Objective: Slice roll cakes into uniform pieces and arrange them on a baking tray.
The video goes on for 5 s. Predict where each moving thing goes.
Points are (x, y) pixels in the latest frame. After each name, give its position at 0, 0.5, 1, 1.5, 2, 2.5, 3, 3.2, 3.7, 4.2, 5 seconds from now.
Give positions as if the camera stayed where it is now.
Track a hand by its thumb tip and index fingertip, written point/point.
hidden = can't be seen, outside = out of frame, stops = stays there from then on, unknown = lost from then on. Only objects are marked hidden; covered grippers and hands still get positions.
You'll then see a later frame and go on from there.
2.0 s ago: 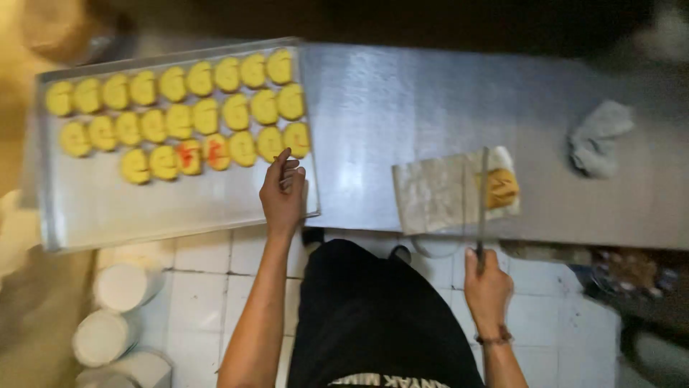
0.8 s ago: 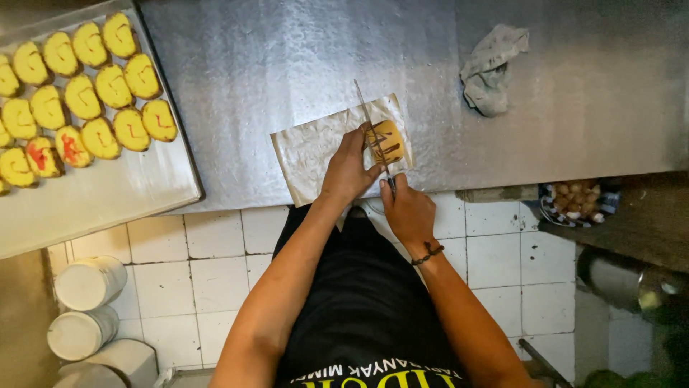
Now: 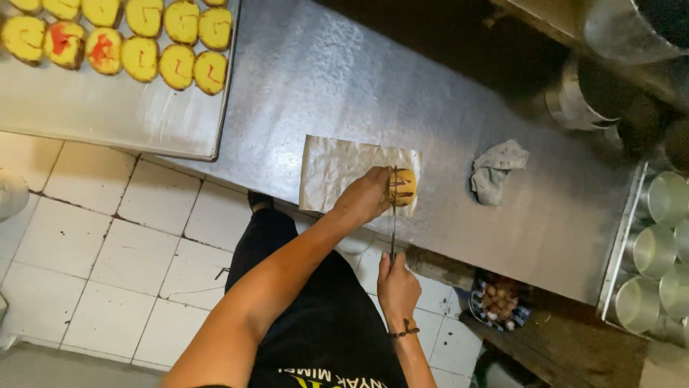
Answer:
long knife with black handle: (394, 216) (392, 218) (386, 220) (375, 198) (395, 172) (361, 172) (329, 178) (342, 192) (402, 202) (390, 186) (389, 185)
yellow roll cake slice: hidden hidden hidden (321, 169) (23, 136) (16, 94) outside stops
left hand: (386, 202)/(388, 167) (385, 203)/(385, 168) (382, 201)/(384, 167) (311, 171)/(314, 149) (45, 135)/(14, 125) (40, 103)/(13, 92) outside (106, 117)/(67, 74) (387, 216)/(394, 167) (384, 212)/(381, 166) (388, 209)/(385, 166)
right hand: (383, 252)/(393, 260) (383, 240)/(393, 248) (377, 249)/(388, 254) (371, 236)/(385, 240) (387, 199)/(394, 213) (354, 211)/(366, 222) (316, 216)/(331, 224) (331, 235)/(342, 244) (393, 240)/(400, 251) (384, 226)/(393, 236) (385, 226)/(393, 234)

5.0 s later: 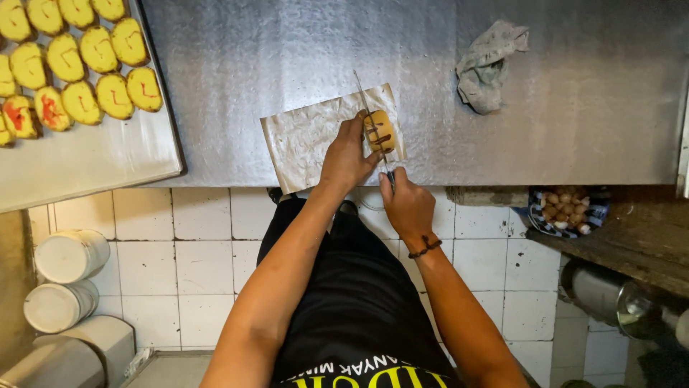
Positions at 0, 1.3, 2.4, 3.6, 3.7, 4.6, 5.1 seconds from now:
long knife with black handle: (374, 129) (390, 173) (403, 110) (344, 146) (355, 146) (373, 132) (381, 153)
yellow roll cake slice: hidden hidden (24, 208) outside stops
left hand: (380, 156)/(362, 109) (376, 152)/(363, 108) (53, 201)/(24, 196) (134, 138)/(119, 122) (184, 145)/(169, 121) (382, 167)/(363, 118) (381, 163)/(363, 118)
right hand: (381, 177)/(394, 182) (389, 200)/(403, 204) (404, 152)/(418, 161) (344, 196)/(360, 202) (356, 195)/(370, 202) (380, 179)/(393, 185) (387, 193)/(400, 198)

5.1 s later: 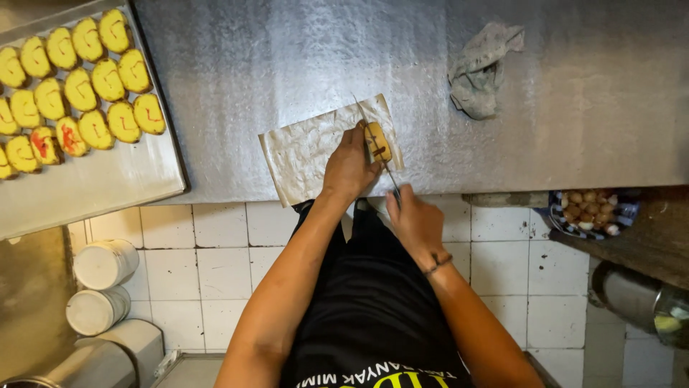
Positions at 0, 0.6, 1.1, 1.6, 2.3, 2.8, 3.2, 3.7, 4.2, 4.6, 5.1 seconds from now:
long knife with black handle: (380, 154) (395, 188) (393, 184) (378, 167) (333, 156) (375, 160) (361, 160) (359, 161) (358, 161) (359, 165) (373, 191)
sheet of parchment paper: (326, 149) (326, 149) (326, 149) (326, 149) (326, 149) (303, 177) (315, 179) stops
yellow roll cake piece: (378, 142) (378, 142) (378, 142) (378, 142) (378, 142) (378, 142) (355, 157) (359, 155) (361, 155) (359, 152) (375, 152)
yellow roll cake slice: hidden hidden hidden (338, 144) (185, 154) (144, 177) stops
left hand: (381, 164)/(360, 120) (378, 165)/(363, 127) (382, 164)/(364, 125) (338, 144)/(329, 122) (191, 159)/(170, 143) (323, 192)/(299, 143) (367, 179)/(335, 136) (352, 174)/(332, 143) (350, 176)/(336, 152) (350, 173)/(338, 151) (354, 172)/(339, 147)
right hand: (388, 195)/(402, 199) (398, 219)/(414, 223) (395, 209)/(409, 212) (398, 204)/(419, 202) (353, 203)/(374, 205) (385, 206)/(401, 215) (372, 195)/(388, 201) (372, 202)/(387, 206) (368, 204)/(382, 207) (368, 207)/(383, 211) (388, 235)/(401, 237)

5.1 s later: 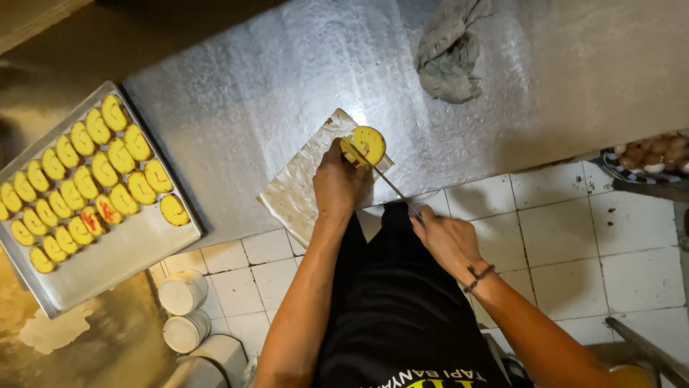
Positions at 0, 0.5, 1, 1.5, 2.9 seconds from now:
long knife with black handle: (388, 181) (430, 188) (454, 125) (454, 125) hidden
yellow roll cake piece: (368, 144) (368, 144) (368, 144) (382, 150) (118, 270)
yellow roll cake slice: (351, 153) (344, 158) (309, 197) (204, 250) (179, 233)
left hand: (366, 165)/(346, 142) (350, 173)/(329, 139) (303, 203)/(301, 183) (210, 249)/(191, 242) (196, 243)/(174, 237)
right hand: (414, 221)/(429, 220) (428, 203)/(444, 198) (417, 146)/(430, 121) (424, 120)/(437, 105) (162, 227)/(155, 228)

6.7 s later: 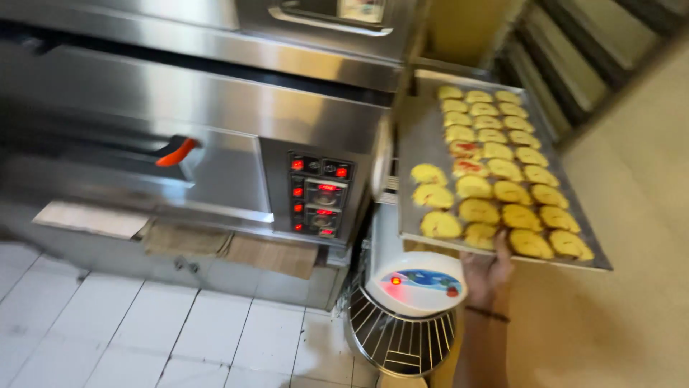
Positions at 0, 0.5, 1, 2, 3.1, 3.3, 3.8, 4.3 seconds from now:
sheet of parchment paper: outside outside outside outside outside outside outside (2, 299)
right hand: (500, 240)/(492, 225) (372, 296)/(364, 293) unknown

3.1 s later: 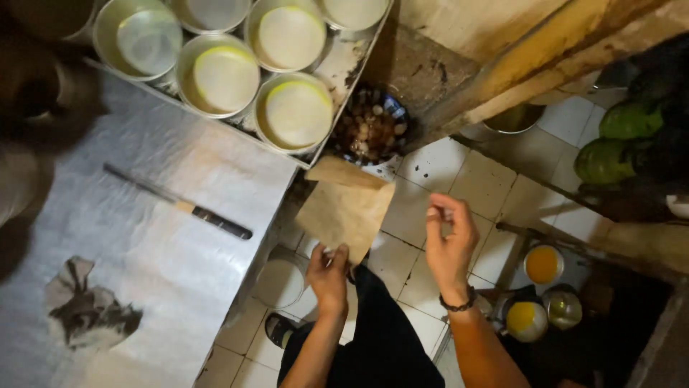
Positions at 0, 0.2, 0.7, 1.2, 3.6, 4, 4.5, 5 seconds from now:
sheet of parchment paper: (347, 210) (413, 160) (401, 153) (423, 224) hidden hidden outside outside
sheet of parchment paper: hidden hidden hidden hidden (644, 352) outside (544, 291) (416, 288)
left hand: (345, 249)/(334, 243) (377, 212)/(368, 204) (371, 201)/(370, 200) (372, 240)/(372, 235) (347, 281)/(353, 251) (380, 290)/(374, 275) (325, 339)/(314, 326) outside
right hand: (436, 209)/(439, 197) (440, 195)/(438, 184) (436, 122)/(423, 114) (435, 176)/(430, 178) (570, 357)/(621, 360) outside (524, 324)/(522, 319) (416, 327)/(416, 290)

